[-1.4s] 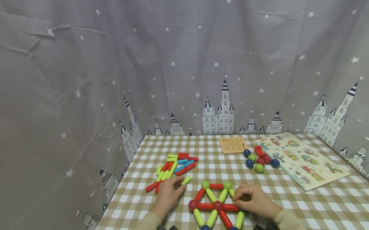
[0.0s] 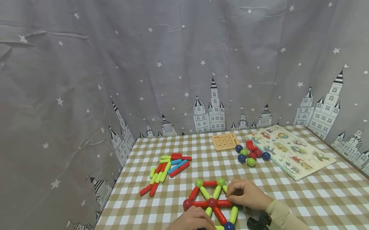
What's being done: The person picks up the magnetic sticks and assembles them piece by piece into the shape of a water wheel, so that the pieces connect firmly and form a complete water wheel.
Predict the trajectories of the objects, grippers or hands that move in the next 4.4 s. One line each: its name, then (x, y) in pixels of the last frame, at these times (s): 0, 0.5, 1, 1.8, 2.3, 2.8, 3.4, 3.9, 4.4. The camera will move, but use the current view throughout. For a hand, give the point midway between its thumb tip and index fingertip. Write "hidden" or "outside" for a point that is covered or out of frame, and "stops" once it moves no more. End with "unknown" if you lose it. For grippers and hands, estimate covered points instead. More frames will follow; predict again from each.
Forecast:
short red magnetic stick: (153, 190) (153, 190) (153, 190) (153, 190) (153, 190) (153, 190) (159, 187) (179, 191) (189, 188)
left hand: outside outside (210, 225) (205, 227) (205, 227) (187, 197) (153, 187) (171, 189) (184, 185)
right hand: (219, 197) (220, 197) (219, 196) (222, 184) (219, 187) (221, 184) stops

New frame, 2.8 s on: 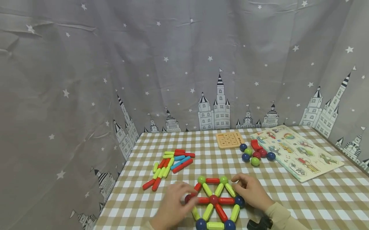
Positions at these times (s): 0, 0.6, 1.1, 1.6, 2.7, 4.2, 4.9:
short red magnetic stick: (156, 184) (162, 183) (181, 187) (192, 185) (215, 195) stops
green magnetic ball: (255, 162) (255, 162) (255, 162) (255, 162) (255, 162) (214, 186) (215, 185)
left hand: (189, 194) (156, 182) (173, 185) (186, 182) (188, 188) (188, 189) (153, 177)
right hand: (224, 182) (225, 183) (224, 184) (224, 184) (255, 160) (205, 182) (223, 184)

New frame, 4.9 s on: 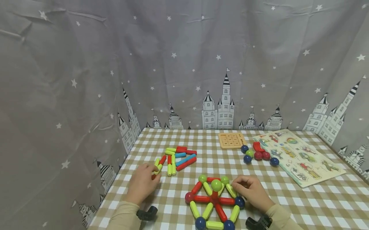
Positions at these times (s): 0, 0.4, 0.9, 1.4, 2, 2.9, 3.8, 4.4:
short red magnetic stick: (151, 179) (152, 179) (155, 177) (188, 189) stops
short lime magnetic stick: (159, 169) (159, 169) (159, 169) (159, 169) (159, 169) (155, 164) (203, 184) (200, 183)
left hand: (154, 173) (146, 180) (153, 176) (182, 188) (177, 182) (147, 165) (193, 183) (179, 174)
right hand: (224, 184) (223, 184) (223, 183) (223, 183) (223, 187) (226, 197) stops

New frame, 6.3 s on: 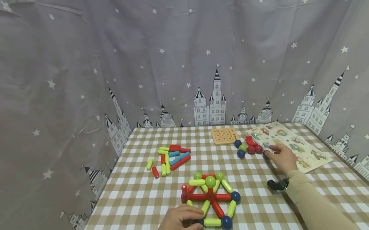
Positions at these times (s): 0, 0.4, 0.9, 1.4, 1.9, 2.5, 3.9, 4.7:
magnetic stick-and-ball wheel frame: (210, 197) (210, 197) (210, 197) (210, 198) (210, 197) (210, 197) (211, 185) (211, 185)
short lime magnetic stick: (197, 182) (197, 182) (197, 182) (197, 182) (195, 184) (200, 171) stops
dark blue magnetic ball: (266, 155) (255, 165) (184, 175) (180, 185) (187, 174) stops
short red magnetic stick: (155, 172) (155, 172) (155, 172) (155, 172) (155, 172) (155, 172) hidden (197, 198)
right hand: (258, 149) (244, 161) (178, 176) (175, 185) (185, 187) (215, 169) (224, 184) (224, 183)

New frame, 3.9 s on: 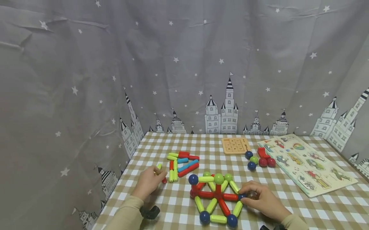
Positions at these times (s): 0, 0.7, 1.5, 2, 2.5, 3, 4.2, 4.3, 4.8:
short lime magnetic stick: (159, 167) (159, 167) (159, 167) (154, 163) (156, 164) (186, 171) (215, 189) stops
dark blue magnetic ball: (251, 165) (251, 165) (251, 165) (251, 165) (251, 165) (251, 165) (251, 165) (251, 165) (246, 181)
right hand: (232, 196) (232, 195) (232, 194) (232, 195) (232, 194) (232, 194) (244, 173) (247, 166) (235, 178)

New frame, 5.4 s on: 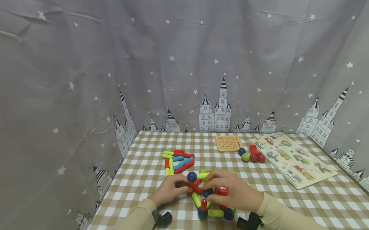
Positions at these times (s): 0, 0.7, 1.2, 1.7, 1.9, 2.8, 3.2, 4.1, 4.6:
short lime magnetic stick: (167, 172) (167, 172) (167, 172) (167, 172) (167, 172) (164, 173) (164, 169) (235, 201) (229, 205)
left hand: (186, 185) (185, 186) (186, 186) (185, 185) (181, 180) (161, 172) (159, 168) (230, 201) (225, 203)
right hand: (200, 194) (203, 189) (227, 172) (230, 188) stops

